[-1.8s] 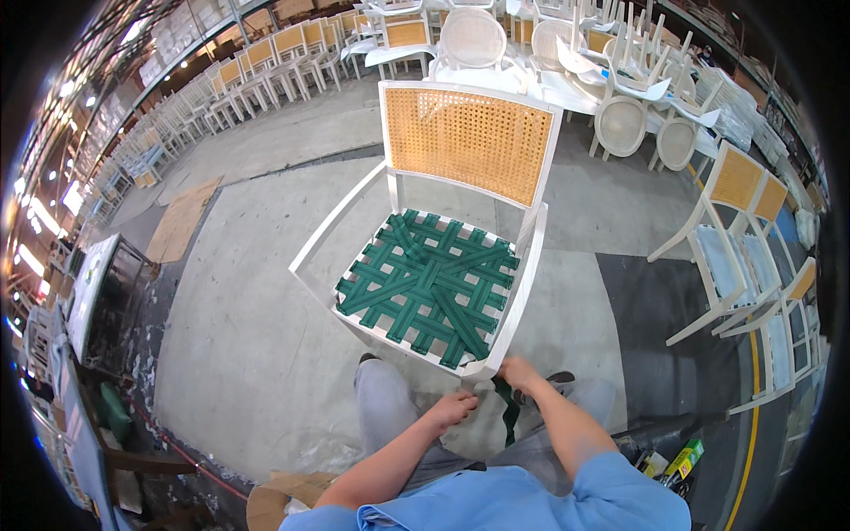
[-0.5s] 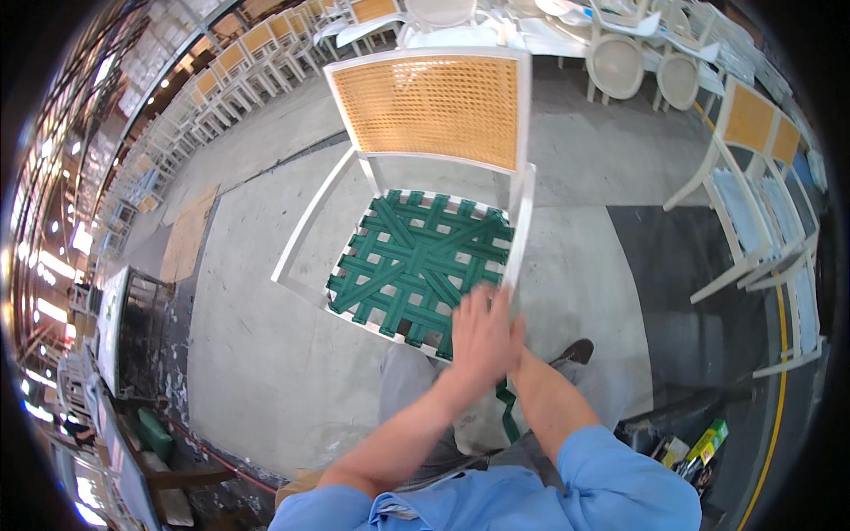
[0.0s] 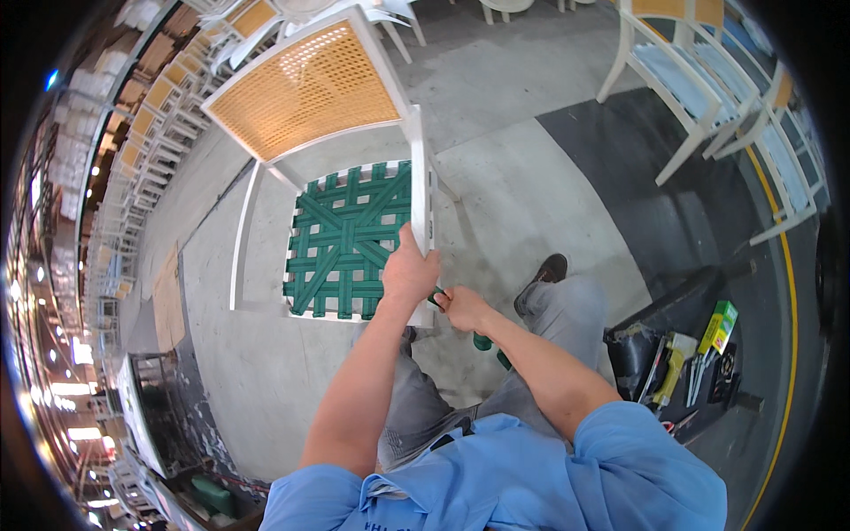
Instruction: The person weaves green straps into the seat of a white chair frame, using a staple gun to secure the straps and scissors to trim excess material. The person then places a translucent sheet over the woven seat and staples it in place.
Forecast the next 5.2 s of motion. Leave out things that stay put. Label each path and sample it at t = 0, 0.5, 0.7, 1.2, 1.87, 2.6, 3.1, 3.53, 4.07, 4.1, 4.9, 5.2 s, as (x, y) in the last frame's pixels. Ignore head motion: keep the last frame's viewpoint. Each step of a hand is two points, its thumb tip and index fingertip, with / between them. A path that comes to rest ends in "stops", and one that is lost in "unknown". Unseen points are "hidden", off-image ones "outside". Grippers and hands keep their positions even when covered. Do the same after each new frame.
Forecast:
green webbing strap: (458, 319) (446, 308) (446, 311) (443, 313) (442, 311) (458, 329) (489, 369) (461, 304) (467, 303) stops
yellow staple gun: (672, 364) (672, 364) (672, 364) (672, 364) (672, 364) (672, 364) (686, 372) (567, 284) (431, 288) (429, 288) (424, 288) (422, 289)
left hand: (435, 254)/(406, 225) (432, 256)/(407, 225) (434, 259)/(408, 227) (427, 252)/(406, 231) (442, 307)/(459, 304) (448, 315)/(458, 318) (471, 320)/(466, 315) (479, 319)/(476, 318) (459, 330)/(464, 316) (459, 331)/(465, 316) (486, 320)/(486, 318) (476, 318)/(479, 318)
right hand: (437, 293)/(445, 311) (453, 313)/(459, 326) (454, 317)/(459, 327) (447, 320)/(452, 326) (448, 329)/(451, 331) (605, 305)/(608, 292) (679, 382)/(690, 368) (578, 294)/(583, 274) (471, 306)/(452, 279) (470, 306)/(451, 279) (463, 309)/(449, 280) (460, 312)/(446, 281)

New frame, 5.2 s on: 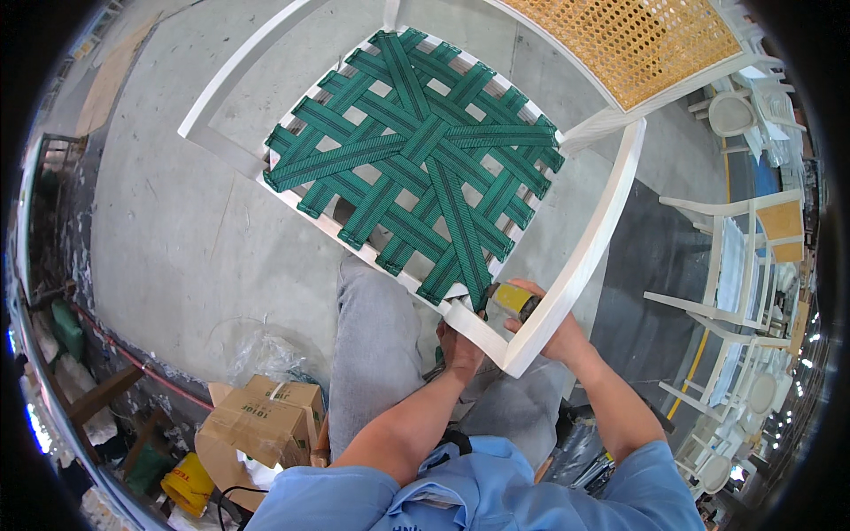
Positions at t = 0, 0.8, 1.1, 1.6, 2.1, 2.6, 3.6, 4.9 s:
green webbing strap: (478, 289) (482, 287) (485, 287) (494, 321) (498, 328) (505, 340) (490, 248) (456, 249)
yellow staple gun: (517, 304) (513, 318) (510, 320) (619, 411) (579, 448) (594, 435) stops
left hand: (478, 311)/(474, 307) (487, 319)/(473, 308) (485, 320)/(478, 312) (491, 311)/(487, 309) (495, 327)/(492, 329) (508, 339)/(507, 336) (484, 277)/(472, 253) (445, 257)/(436, 264)
right hand: (508, 330)/(511, 284) (512, 340)/(509, 298) (504, 333)/(500, 297) (617, 405)/(616, 393) (593, 441)/(587, 435) (530, 329)/(523, 327) (515, 257)/(504, 227) (552, 297)/(559, 284)

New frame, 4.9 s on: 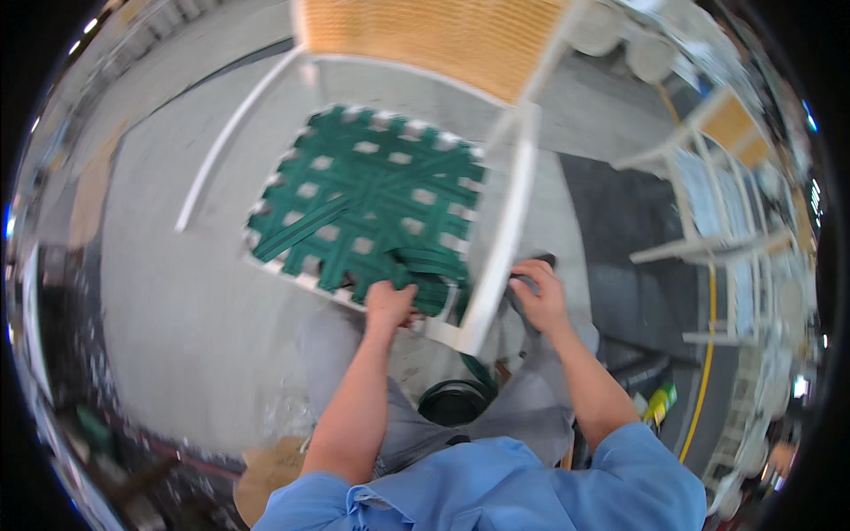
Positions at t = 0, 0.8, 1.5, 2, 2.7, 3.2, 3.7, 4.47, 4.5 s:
yellow staple gun: (635, 405) (628, 409) (513, 308) (492, 302) (481, 308) (479, 311) (474, 315) (563, 294) (578, 289)
left hand: (418, 285)/(413, 294) (412, 277)/(404, 287) (427, 292)/(419, 301) (426, 294)/(419, 302) (427, 292)/(420, 299) (428, 294)/(422, 299) (430, 295)/(422, 301) (440, 303)/(427, 299) (442, 303)/(427, 298)
right hand: (520, 287)/(522, 273) (625, 417)/(634, 405) (518, 336)/(501, 299) (491, 326)/(474, 289) (481, 332)/(464, 294) (487, 336)/(461, 296) (487, 341)/(457, 298) (547, 309)/(551, 297) (563, 302)/(566, 291)

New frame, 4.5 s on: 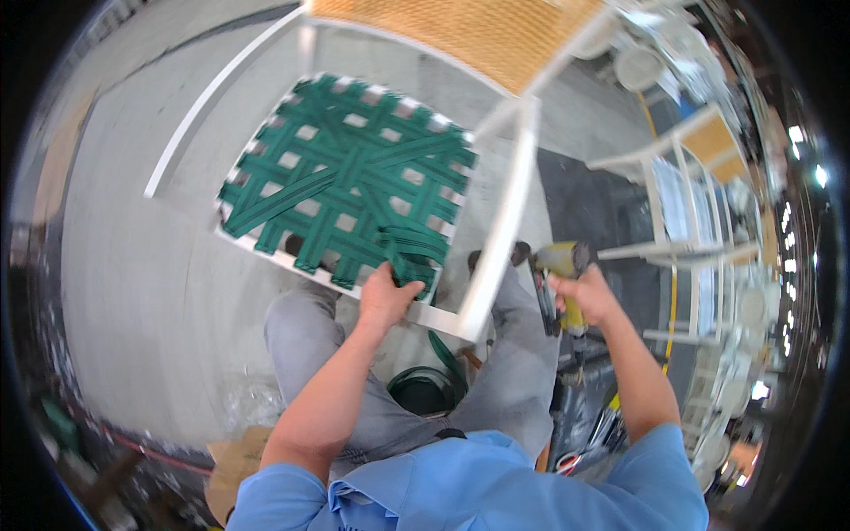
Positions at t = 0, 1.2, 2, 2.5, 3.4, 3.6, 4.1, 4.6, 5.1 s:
green webbing strap: (409, 256) (438, 259) (409, 265) (411, 267) (422, 251) (419, 249) (434, 275) (463, 299) (446, 300)
yellow staple gun: (560, 276) (598, 403) stops
red-handled scissors: (572, 461) (573, 462) (604, 401) (465, 245) (453, 240) (453, 243) (582, 293) (581, 463) (601, 458)
left hand: (422, 286)/(404, 281) (389, 242)/(393, 246) (392, 243)/(402, 249) (393, 255)/(403, 260) (406, 248)/(419, 253) (407, 245)/(420, 248) (441, 286)/(452, 266) (436, 299)/(443, 291) (442, 297)/(444, 297)
right hand: (545, 289)/(545, 278) (566, 450)/(584, 444) (592, 406)/(596, 385) (484, 280)/(470, 261) (468, 264)/(449, 264) (473, 270)/(452, 266) (570, 324)/(573, 301) (578, 459)/(582, 460) (528, 349)/(540, 323)

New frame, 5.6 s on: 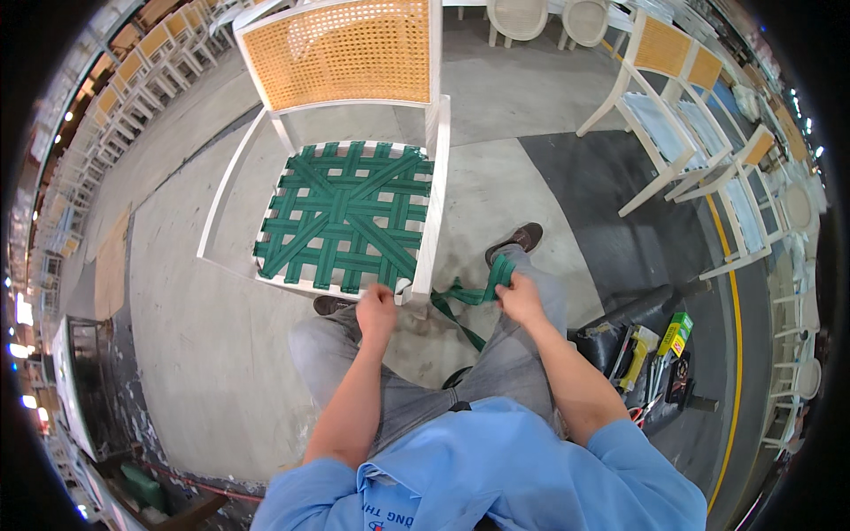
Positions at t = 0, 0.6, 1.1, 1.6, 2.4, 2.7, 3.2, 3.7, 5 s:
white armchair with cane back: (343, 189) (343, 189) (343, 189) (326, 185) (363, 203) (391, 183) (394, 184) (387, 189) (329, 199)
green webbing strap: (481, 291) (450, 293) (438, 361) (422, 367) hidden hidden hidden hidden (396, 357)
translucent white sheet: hidden hidden hidden hidden (275, 521) (275, 521) (304, 506) (301, 514) (97, 439)
left hand: (396, 298)/(395, 286) (441, 376)/(437, 370) (438, 386)/(438, 374) (430, 391)/(431, 384) (284, 297)/(264, 298) (252, 362)/(250, 353) (320, 501)/(323, 512) (315, 524)/(321, 524) (82, 363)/(94, 347)
right hand: (491, 289)/(493, 286) (463, 278)/(463, 274) (442, 268)/(439, 267) (417, 251)/(435, 208) (517, 186)/(509, 161) (514, 175)/(514, 165) (516, 173)/(525, 169) (512, 175)/(522, 164) (262, 458)/(208, 420)

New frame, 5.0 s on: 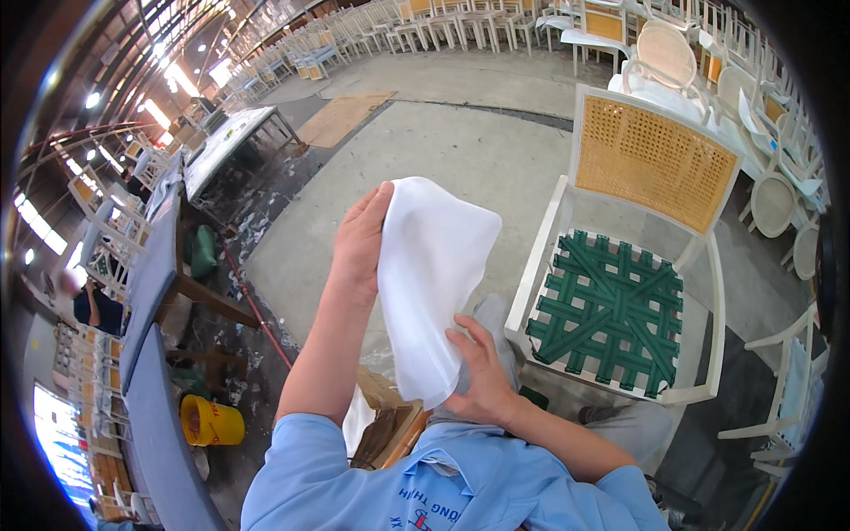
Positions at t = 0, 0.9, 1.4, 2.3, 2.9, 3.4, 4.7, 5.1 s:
translucent white sheet: (430, 279) (551, 333) (606, 353) (669, 268) (632, 311) (623, 318) (619, 310) (621, 307)
left hand: (385, 186)/(408, 190) (524, 315)/(519, 308) (593, 328)/(590, 328) (559, 168)/(577, 173) (543, 321)/(547, 320) (563, 327)/(559, 305) (586, 278)/(576, 256) (580, 277)/(574, 258)
right hand: (440, 386)/(448, 332) (576, 319)/(584, 313) (628, 320)/(621, 305) (751, 300)/(752, 283) (672, 357)/(669, 353) (668, 359)/(668, 359) (647, 341)/(664, 333) (642, 347)/(664, 339)

